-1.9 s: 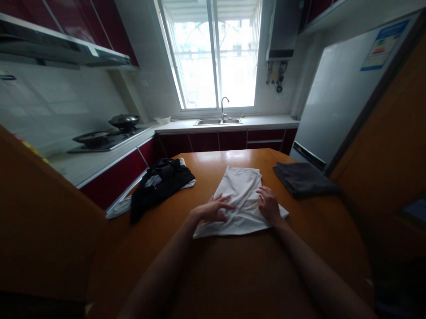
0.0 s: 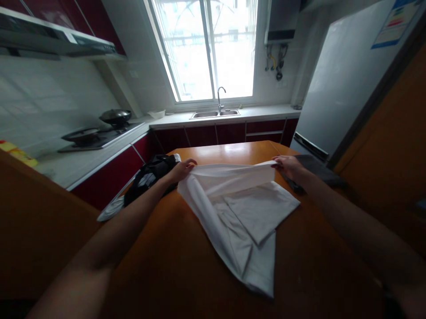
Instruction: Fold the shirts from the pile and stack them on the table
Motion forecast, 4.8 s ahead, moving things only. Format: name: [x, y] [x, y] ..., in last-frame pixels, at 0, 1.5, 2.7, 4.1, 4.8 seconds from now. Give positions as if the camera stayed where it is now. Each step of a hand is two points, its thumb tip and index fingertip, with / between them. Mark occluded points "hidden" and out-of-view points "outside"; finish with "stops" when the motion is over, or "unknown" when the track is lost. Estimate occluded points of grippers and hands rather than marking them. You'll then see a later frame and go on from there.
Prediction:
white T-shirt: [243, 213] [240, 198] [238, 189] [234, 225] [237, 220]
left hand: [194, 166]/[196, 166] [211, 186]/[209, 178] [195, 206]/[193, 208] [175, 188]/[177, 182] [201, 182]/[201, 174]
right hand: [275, 161]/[273, 159] [258, 201]/[258, 190] [283, 199]/[283, 202] [289, 233]/[282, 222] [278, 192]/[275, 186]

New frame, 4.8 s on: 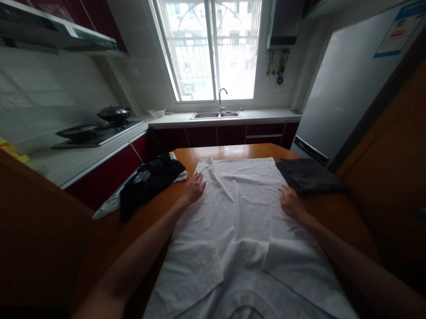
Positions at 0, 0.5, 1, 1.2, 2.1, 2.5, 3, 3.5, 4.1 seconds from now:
white T-shirt: [240, 223] [235, 224] [235, 222] [236, 222] [240, 210] [239, 210] [240, 215] [240, 224] [240, 223]
left hand: [204, 184]/[203, 175] [202, 189]/[198, 181] [205, 170]/[201, 166] [204, 169]/[199, 165] [236, 176]/[235, 169] [237, 181]/[236, 173] [220, 239]/[218, 234] [146, 238]/[145, 227] [165, 245]/[171, 235]
right hand: [282, 195]/[279, 189] [266, 188]/[269, 181] [257, 171]/[261, 166] [255, 168]/[260, 163] [241, 169]/[241, 164] [244, 182]/[244, 176] [267, 223]/[269, 217] [333, 205]/[334, 204] [301, 241]/[288, 232]

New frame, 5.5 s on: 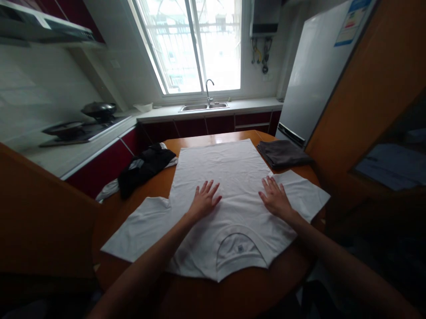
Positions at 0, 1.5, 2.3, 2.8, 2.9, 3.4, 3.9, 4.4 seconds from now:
white T-shirt: [225, 190] [224, 192] [226, 196] [224, 184] [223, 184] [221, 187] [220, 187] [220, 182]
left hand: [221, 197]/[219, 186] [207, 161]/[204, 157] [212, 153]/[207, 150] [227, 219]/[233, 200] [227, 228]/[234, 207] [229, 237]/[236, 217] [246, 203]/[250, 190] [261, 195]/[264, 185]
right hand: [263, 192]/[265, 181] [241, 156]/[245, 150] [236, 149]/[240, 145] [239, 218]/[231, 200] [241, 224]/[233, 207] [246, 227]/[241, 210] [259, 217]/[258, 202] [270, 219]/[269, 205]

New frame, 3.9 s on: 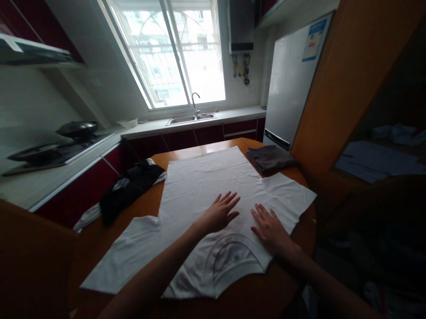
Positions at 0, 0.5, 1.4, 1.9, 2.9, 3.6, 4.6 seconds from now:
white T-shirt: [212, 198] [212, 194] [212, 193] [211, 193] [212, 196] [213, 198] [211, 190]
left hand: [239, 213]/[242, 198] [254, 202]/[256, 192] [253, 200]/[256, 191] [252, 200]/[255, 192] [252, 201]/[255, 192] [252, 201]/[255, 192] [244, 186]/[244, 176]
right hand: [254, 225]/[251, 210] [265, 226]/[262, 211] [279, 235]/[279, 218] [279, 235]/[278, 219] [313, 198]/[315, 195] [312, 193]/[315, 192] [261, 194]/[257, 191]

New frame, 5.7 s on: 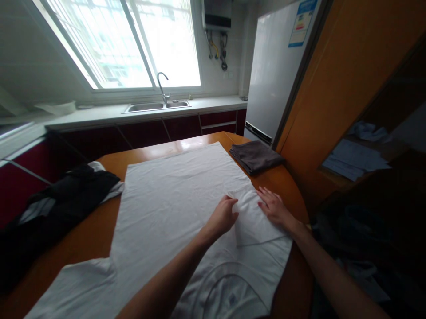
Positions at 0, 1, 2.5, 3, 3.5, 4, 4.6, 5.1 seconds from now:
right hand: [259, 201]/[255, 191] [253, 204]/[250, 190] [248, 194]/[249, 182] [245, 188]/[247, 180] [249, 197]/[248, 185] [248, 197]/[248, 184] [244, 208]/[245, 195] [247, 210]/[246, 197]

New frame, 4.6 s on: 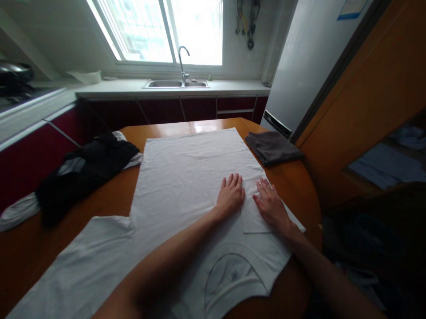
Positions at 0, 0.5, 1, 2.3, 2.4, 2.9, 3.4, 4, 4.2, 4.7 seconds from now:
white T-shirt: [205, 190] [205, 190] [208, 196] [213, 191] [213, 190] [210, 195] [209, 201] [217, 192] stops
left hand: [243, 190]/[242, 177] [243, 189]/[242, 176] [223, 167]/[224, 158] [47, 306]/[30, 297] [46, 309]/[32, 298] [25, 317]/[39, 292] [183, 253]/[183, 232] [155, 226]/[156, 211] [154, 225]/[155, 209] [155, 261]/[151, 234]
right hand: [253, 196]/[255, 183] [256, 198]/[256, 185] [256, 201]/[254, 189] [255, 205]/[256, 194] [255, 205]/[255, 195] [232, 216]/[228, 208] [179, 218]/[173, 215] [176, 238]/[172, 221] [187, 235]/[176, 226] [183, 239]/[172, 227]

